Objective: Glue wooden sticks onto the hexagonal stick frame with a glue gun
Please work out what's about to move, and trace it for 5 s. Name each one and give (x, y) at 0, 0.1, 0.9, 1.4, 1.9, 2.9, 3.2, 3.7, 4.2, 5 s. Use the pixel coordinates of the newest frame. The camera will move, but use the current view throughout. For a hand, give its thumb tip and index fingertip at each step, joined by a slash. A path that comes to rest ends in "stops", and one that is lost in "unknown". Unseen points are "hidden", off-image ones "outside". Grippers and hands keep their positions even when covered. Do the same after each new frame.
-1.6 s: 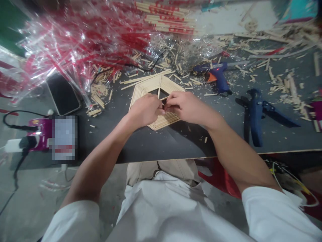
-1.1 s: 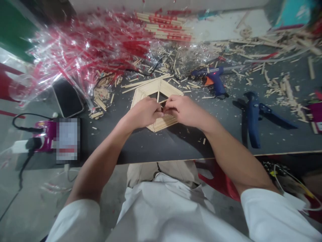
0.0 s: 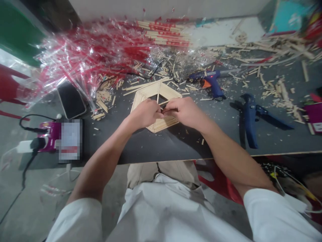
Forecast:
blue cutting pliers: (251, 115) (251, 115) (251, 115) (251, 115) (251, 115) (251, 115) (251, 115) (251, 115) (251, 115) (268, 114)
short wooden stick: (162, 110) (163, 110) (163, 110) (163, 109) (163, 110) (160, 112) (155, 98) (156, 93) (154, 91) (164, 100)
left hand: (160, 114)/(157, 119) (160, 114)/(158, 118) (159, 114)/(156, 120) (159, 113)/(158, 119) (159, 114)/(158, 119) (161, 114)/(157, 119) (153, 100)/(152, 103) (156, 96)/(154, 96) (157, 94)/(154, 96) (163, 102)/(164, 109)
right hand: (167, 112)/(162, 115) (171, 111)/(163, 114) (170, 112)/(166, 113) (170, 112)/(167, 113) (169, 112)/(167, 113) (170, 104)/(170, 107) (201, 81)/(209, 73) (205, 82)/(214, 79) (212, 87)/(225, 80) (258, 125)/(263, 133)

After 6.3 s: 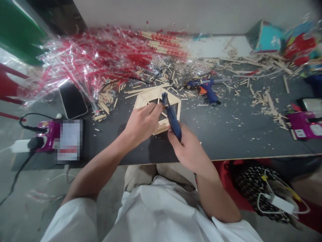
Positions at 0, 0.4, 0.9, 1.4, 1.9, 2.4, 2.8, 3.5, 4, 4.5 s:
blue cutting pliers: (172, 116) (171, 117) (172, 115) (169, 113) (207, 108) (239, 116) (241, 118) stops
short wooden stick: (163, 106) (163, 106) (166, 108) (163, 106) (168, 107) (167, 106) (168, 108) (166, 107) (167, 109) (169, 108)
left hand: (157, 110)/(161, 111) (159, 109)/(161, 110) (161, 109)/(163, 111) (159, 109)/(162, 111) (161, 109)/(167, 112) (165, 109)/(166, 110) (166, 110)/(168, 112) (166, 112)/(165, 115) stops
right hand: (169, 131)/(167, 128) (168, 132)/(166, 131) (173, 128)/(168, 134) (173, 125)/(169, 135) (206, 116)/(203, 125) (230, 120)/(239, 125) (196, 107)/(195, 106) (172, 105)/(168, 106) (172, 109)/(168, 108) (171, 109)/(169, 105)

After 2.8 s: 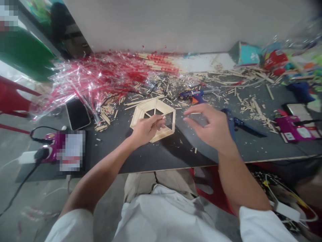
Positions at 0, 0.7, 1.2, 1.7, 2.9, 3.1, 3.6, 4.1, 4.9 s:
short wooden stick: (164, 118) (163, 116) (164, 118) (165, 117) (165, 116) (163, 115) (150, 114) (162, 115) (163, 117)
left hand: (162, 119)/(164, 121) (162, 121)/(162, 124) (163, 121)/(163, 121) (164, 121)/(163, 123) (168, 117)/(164, 126) (167, 116)/(162, 125) (154, 106)/(152, 115) (160, 116)/(161, 117) (160, 120)/(162, 121)
right hand: (187, 116)/(187, 115) (167, 115)/(163, 116) (168, 118)/(164, 117) (167, 118)/(165, 114) (168, 117)/(167, 115) (166, 118)/(170, 116) (165, 119)/(167, 121) (180, 106)/(177, 109) (164, 119)/(165, 121)

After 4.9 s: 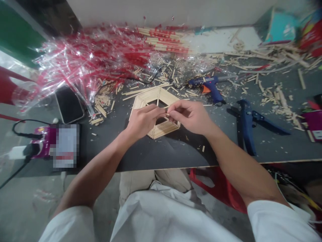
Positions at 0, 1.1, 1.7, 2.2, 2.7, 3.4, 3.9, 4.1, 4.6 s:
short wooden stick: (167, 110) (169, 116) (165, 108) (167, 110) (166, 110) (165, 109) (165, 110) (166, 110) (167, 115)
right hand: (168, 113)/(168, 115) (170, 113)/(170, 116) (179, 97)/(179, 100) (169, 110)/(170, 102) (169, 112)/(166, 105) (164, 111)/(165, 111) (166, 111)/(166, 112) (167, 112)/(168, 113) (170, 115)/(170, 115)

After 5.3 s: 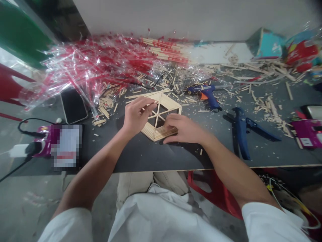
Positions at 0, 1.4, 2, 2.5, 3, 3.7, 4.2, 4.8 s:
hexagonal stick frame: (157, 116) (158, 105) stops
blue glue gun: (207, 91) (207, 91) (206, 92) (213, 82) (194, 90) (188, 92) (189, 92) (196, 90)
short wooden stick: (155, 103) (157, 107) (156, 110) (149, 100) (153, 101) (154, 102) (155, 102) (149, 105)
left hand: (155, 104)/(155, 107) (155, 108)/(158, 107) (155, 107)/(158, 108) (155, 101)/(152, 101) (155, 99)/(151, 101) (154, 101)/(152, 103) (155, 101)/(153, 104) (155, 105)/(155, 106)

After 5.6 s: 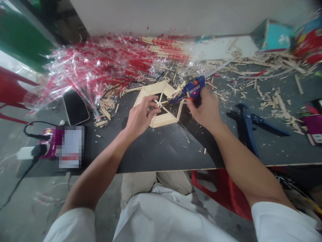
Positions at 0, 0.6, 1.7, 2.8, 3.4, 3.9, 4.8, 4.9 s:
blue glue gun: (193, 88) (194, 89) (197, 95) stops
short wooden stick: (157, 103) (157, 103) (163, 109) (153, 107) (154, 108) (155, 109) (158, 109) hidden
left hand: (156, 110)/(157, 99) (158, 110)/(158, 100) (167, 114)/(162, 104) (149, 108)/(153, 108) (148, 110)/(155, 108) (150, 110)/(156, 109) (156, 110)/(159, 110) (160, 111)/(161, 112)
right hand: (186, 100)/(191, 94) (188, 100)/(192, 93) (164, 119)/(170, 113) (168, 111)/(165, 114) (165, 114)/(162, 120) (166, 116)/(163, 120) (164, 115)/(162, 119) (166, 114)/(164, 117)

